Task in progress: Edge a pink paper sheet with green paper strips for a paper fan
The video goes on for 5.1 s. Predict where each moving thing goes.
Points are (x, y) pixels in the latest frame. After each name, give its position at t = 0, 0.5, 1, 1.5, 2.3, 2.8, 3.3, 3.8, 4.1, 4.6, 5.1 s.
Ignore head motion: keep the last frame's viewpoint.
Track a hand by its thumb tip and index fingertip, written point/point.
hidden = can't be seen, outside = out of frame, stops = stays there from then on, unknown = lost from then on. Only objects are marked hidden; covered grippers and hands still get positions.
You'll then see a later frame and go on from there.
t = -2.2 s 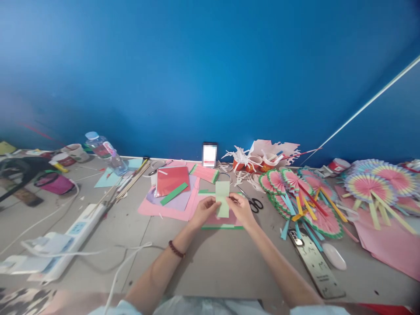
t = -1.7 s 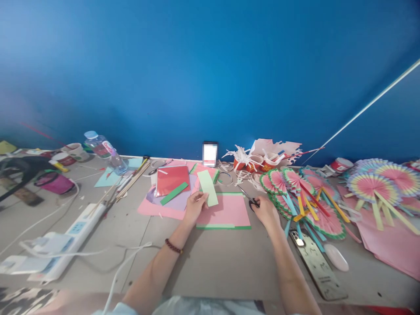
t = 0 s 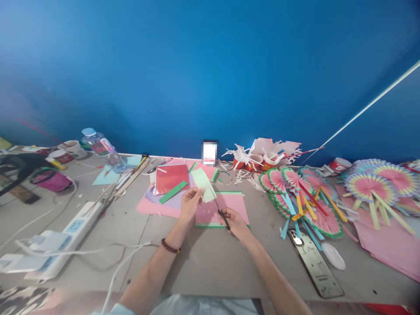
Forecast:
wide light green paper piece: (203, 185) (204, 185) (203, 185) (204, 186) (203, 185) (204, 183) (206, 185) (206, 186) (207, 186) (211, 190) (211, 189)
left hand: (204, 188)/(200, 196) (205, 189)/(200, 196) (204, 188)/(200, 196) (204, 189)/(200, 197) (204, 189)/(200, 197) (205, 189)/(201, 198) (208, 191)/(205, 200) (208, 191)/(205, 200) (209, 192)/(205, 200) (212, 194)/(208, 201) (212, 194)/(208, 201)

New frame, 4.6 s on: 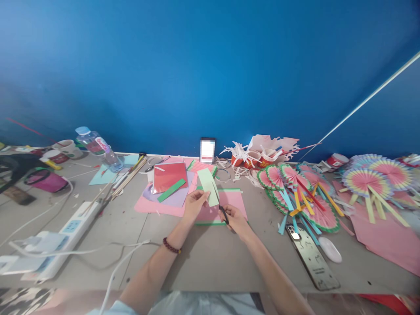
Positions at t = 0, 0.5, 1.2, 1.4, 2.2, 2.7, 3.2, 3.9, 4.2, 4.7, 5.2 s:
wide light green paper piece: (209, 187) (209, 187) (205, 189) (203, 191) (207, 194) (208, 194) (211, 197) (213, 199) stops
left hand: (210, 191)/(206, 199) (210, 192)/(206, 199) (207, 190)/(207, 186) (203, 187)/(204, 186) (209, 191)/(210, 191) (209, 191)/(210, 191) (213, 195)/(213, 197) (215, 196)/(214, 200) stops

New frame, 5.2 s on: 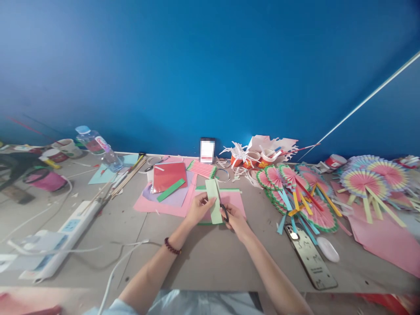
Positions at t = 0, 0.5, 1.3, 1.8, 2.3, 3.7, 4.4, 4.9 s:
wide light green paper piece: (214, 200) (215, 202) (180, 178) (179, 180) (176, 182) (186, 181) stops
black-handled scissors: (221, 204) (222, 204) (242, 196) (246, 194) (248, 197) stops
thin light green paper strip: hidden hidden (227, 206) (227, 206) (227, 206) (228, 220) (251, 222) (252, 222)
left hand: (216, 198)/(216, 200) (217, 199)/(217, 201) (178, 179)/(180, 185) (178, 182)/(179, 186) (181, 183)/(180, 187) (222, 218)/(225, 207) (222, 217)/(225, 208) (233, 229)/(238, 222)
right hand: (218, 208)/(223, 212) (219, 208)/(223, 212) (239, 196)/(239, 202) (242, 194)/(244, 199) (246, 200)/(249, 204) (234, 224)/(230, 211) (241, 234)/(242, 220) (240, 234)/(241, 220)

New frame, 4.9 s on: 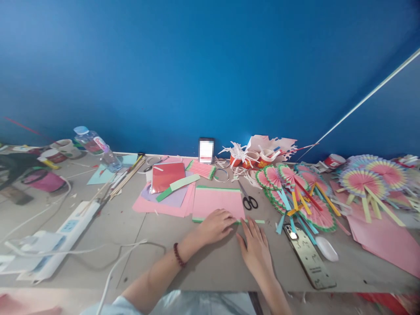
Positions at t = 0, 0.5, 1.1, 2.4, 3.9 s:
left hand: (232, 228)/(237, 222) (233, 232)/(236, 226) (240, 235)/(241, 223) (240, 236)/(243, 225) (243, 237)/(244, 224)
right hand: (239, 234)/(241, 220) (246, 233)/(245, 221) (248, 218)/(247, 220) (252, 220)/(249, 220) (248, 220)/(248, 222)

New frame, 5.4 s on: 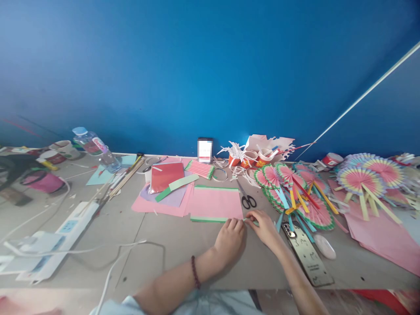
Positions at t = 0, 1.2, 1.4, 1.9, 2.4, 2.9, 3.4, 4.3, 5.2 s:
thin light green paper strip: (244, 220) (246, 219) (252, 220) (246, 202) (210, 182) stops
thin light green paper strip: hidden (241, 220) (241, 220) (240, 219) (240, 218) (239, 218) (238, 217) (222, 192) (206, 194)
left hand: (243, 236)/(243, 226) (244, 236)/(246, 223) (244, 235)/(245, 224) (239, 226)/(242, 223) (240, 227)/(240, 226) (237, 222)/(237, 225) (236, 219)/(238, 221) (224, 197)/(224, 199) (210, 195)/(211, 196)
right hand: (247, 219)/(247, 219) (247, 221)/(246, 222) (252, 219)/(250, 220) (244, 200)/(241, 200) (211, 181)/(207, 179) (223, 186)/(222, 187) (242, 216)/(239, 215) (229, 192)/(226, 193) (227, 175)/(225, 175)

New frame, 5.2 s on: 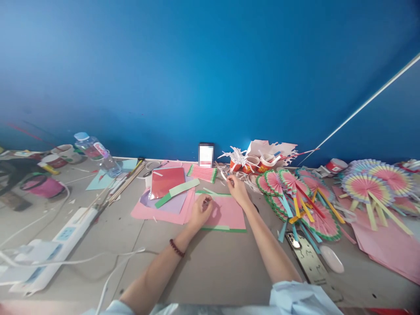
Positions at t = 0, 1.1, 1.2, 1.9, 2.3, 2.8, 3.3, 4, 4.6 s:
thin light green paper strip: (207, 200) (215, 203) (215, 203) (214, 202) (215, 195) (216, 197) (216, 202) stops
white tape roll: (224, 177) (222, 193) (222, 193) (225, 200) (228, 208) (230, 217) (231, 222) stops
left hand: (211, 201)/(212, 202) (215, 209)/(218, 208) (216, 209)/(218, 209) (214, 205)/(216, 205) (208, 196)/(209, 198) (211, 197)/(210, 198) (217, 201)/(217, 202) (218, 203)/(219, 205) (219, 204)/(220, 205)
right hand: (229, 181)/(226, 180) (220, 202)/(218, 199) (220, 202)/(219, 200) (223, 203)/(221, 198) (226, 199)/(228, 200) (226, 202)/(227, 205) (218, 205)/(220, 209) stops

